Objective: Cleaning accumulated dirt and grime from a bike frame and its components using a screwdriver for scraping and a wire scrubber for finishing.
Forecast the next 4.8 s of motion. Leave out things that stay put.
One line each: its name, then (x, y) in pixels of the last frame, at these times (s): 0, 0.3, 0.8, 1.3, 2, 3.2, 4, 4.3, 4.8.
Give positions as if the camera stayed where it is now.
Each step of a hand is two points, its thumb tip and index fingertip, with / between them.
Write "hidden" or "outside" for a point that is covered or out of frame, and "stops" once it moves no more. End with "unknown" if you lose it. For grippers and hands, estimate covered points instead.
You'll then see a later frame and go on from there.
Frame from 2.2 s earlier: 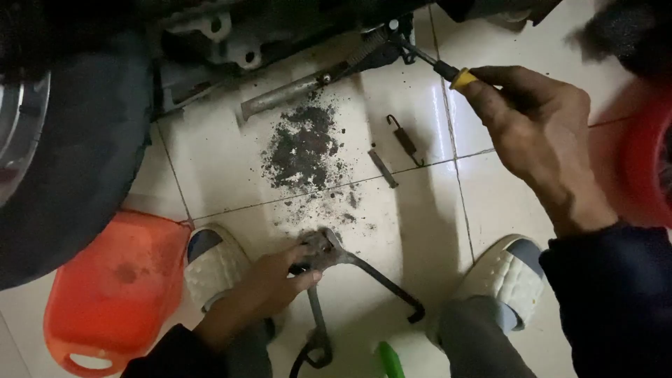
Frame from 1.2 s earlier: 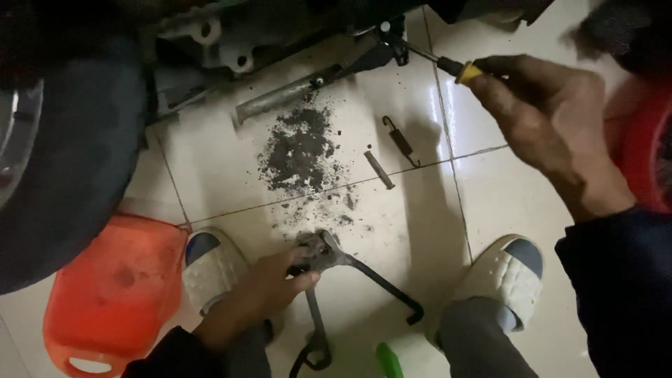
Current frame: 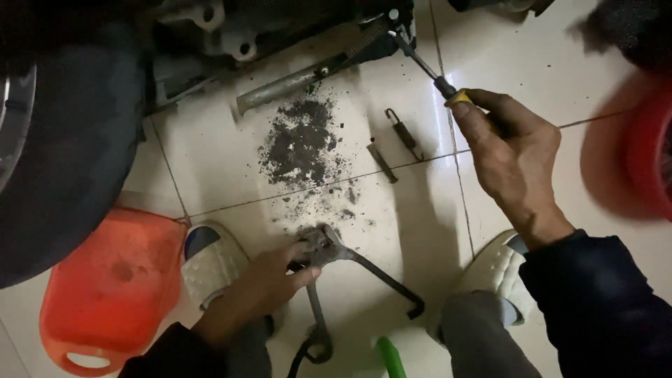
yellow-handled screwdriver: (449, 92) (443, 113) (421, 118) (417, 116) (410, 114) (381, 116) (464, 70) (464, 66) (458, 78)
right hand: (457, 105)/(461, 92) (449, 125)/(450, 109) (429, 130)/(429, 123) (418, 130)/(420, 125) (405, 119)/(404, 130) (376, 126)/(383, 145) (476, 83)/(479, 71) (481, 71)/(477, 79) (458, 88)/(483, 116)

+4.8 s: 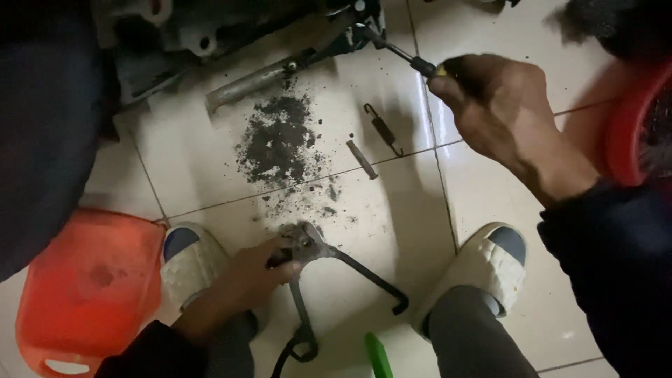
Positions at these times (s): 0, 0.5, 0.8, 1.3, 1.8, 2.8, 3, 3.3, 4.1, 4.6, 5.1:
yellow-handled screwdriver: (430, 69) (419, 38) (419, 45) (419, 57) (399, 73) (389, 86) (386, 86) (382, 91) (388, 78) (391, 82) (462, 134)
right hand: (431, 79)/(457, 107) (436, 46)/(435, 40) (453, 48)/(449, 50) (457, 61)/(456, 67) (424, 89)/(428, 77) (413, 97)/(437, 122) (408, 100)/(425, 119) (409, 104)/(413, 85) (414, 90)/(419, 90) (408, 97)/(430, 118) (465, 142)/(471, 150)

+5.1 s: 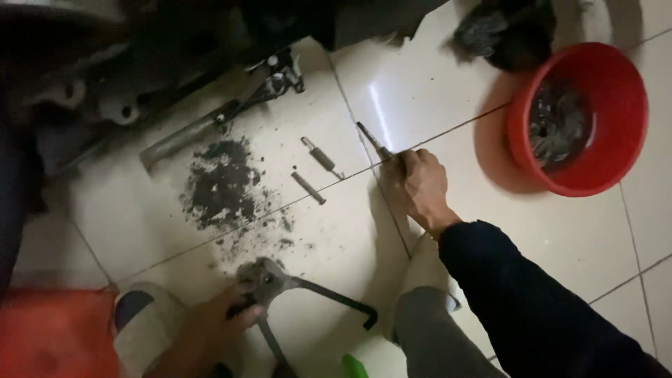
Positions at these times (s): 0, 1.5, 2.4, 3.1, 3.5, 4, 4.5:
yellow-handled screwdriver: (386, 156) (374, 149) stops
steel wire scrubber: (489, 34) (435, 119) (298, 106) (318, 99) (327, 103) (307, 93) (311, 87)
left hand: (259, 311)/(254, 301) (254, 309)/(247, 287) (254, 309)/(247, 288) (252, 301)/(253, 289) (253, 307)/(244, 285) (255, 308)/(246, 287) (254, 306)/(253, 289)
right hand: (396, 160)/(403, 166) (421, 108)/(454, 108) (283, 96)/(282, 80) (306, 100)/(314, 72) (306, 99)/(316, 80) (297, 84)/(287, 62) (296, 79)/(286, 59)

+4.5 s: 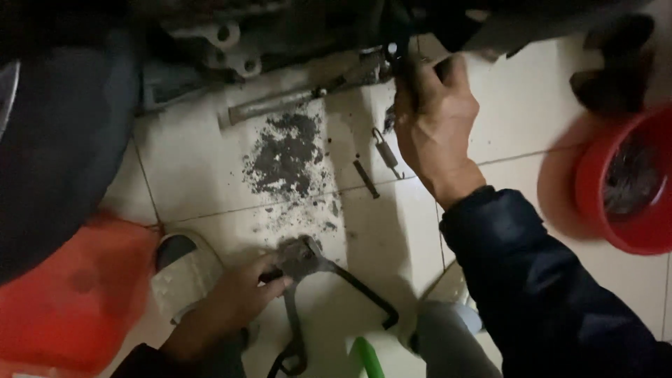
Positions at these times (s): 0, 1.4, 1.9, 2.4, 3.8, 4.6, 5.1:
steel wire scrubber: (407, 84) (406, 90) (417, 105) (407, 93) (350, 118) (325, 160) (328, 142)
right hand: (403, 74)/(402, 52) (404, 98)/(403, 72) (404, 108)/(413, 93) (386, 90)/(405, 72) (360, 91)/(356, 90) (318, 136)/(324, 137) (333, 115)/(335, 118)

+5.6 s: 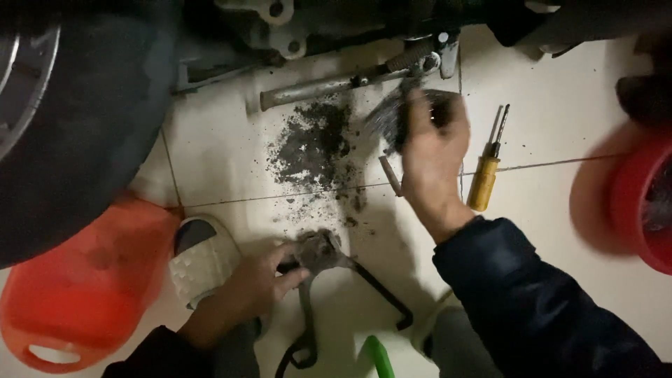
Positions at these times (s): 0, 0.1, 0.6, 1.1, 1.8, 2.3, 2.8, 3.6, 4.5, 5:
steel wire scrubber: (401, 118) (398, 110) (381, 129) (408, 128) (360, 140) (430, 121) (456, 97) (449, 76) (453, 80) (450, 83)
left hand: (307, 273)/(300, 250) (308, 272)/(295, 245) (306, 274)/(295, 249) (307, 272)/(301, 253) (306, 272)/(298, 255) (307, 271)/(298, 251) (309, 270)/(304, 252) (307, 271)/(297, 250) (307, 273)/(300, 250) (467, 69)/(416, 91)
right hand: (417, 89)/(460, 95) (412, 76)/(455, 79) (393, 110)/(403, 130) (420, 109)/(419, 117) (360, 114)/(374, 98) (432, 89)/(435, 108) (465, 69)/(474, 67) (457, 51)/(470, 40) (424, 88)/(450, 57) (450, 106)/(463, 66)

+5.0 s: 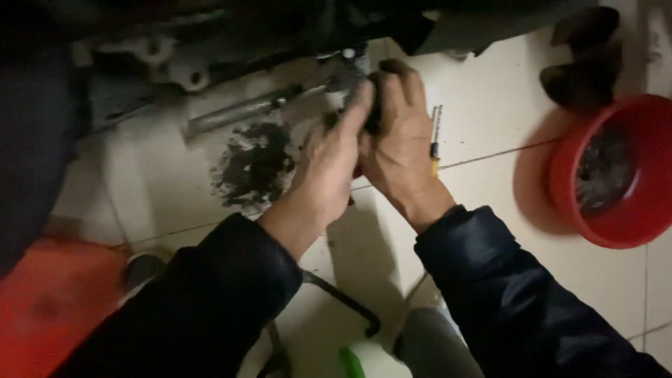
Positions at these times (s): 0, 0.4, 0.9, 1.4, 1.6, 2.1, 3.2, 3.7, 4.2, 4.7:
yellow-handled screwdriver: (435, 158) (434, 156) (451, 135) (430, 108) (423, 110) (426, 80) (438, 91) (428, 84) (448, 83) (408, 113)
steel wire scrubber: (365, 97) (360, 100) (368, 100) (357, 105) (362, 98) (365, 98) (365, 104) (369, 103) (378, 108) (354, 104)
left hand: (369, 85)/(344, 105) (366, 94)/(332, 115) (374, 96)/(351, 95) (355, 94)/(320, 108) (360, 83)/(317, 111) (353, 75)/(341, 113) (356, 91)/(324, 110) (359, 77)/(350, 95) (374, 85)/(329, 108) (371, 88)/(334, 103)
right hand: (368, 119)/(372, 81) (421, 182)/(449, 157) (464, 171)/(466, 134) (447, 131)/(442, 103) (441, 131)/(432, 111) (454, 81)/(425, 78) (463, 109)/(456, 92) (452, 96)/(444, 91) (465, 93)/(450, 80) (411, 141)/(411, 129)

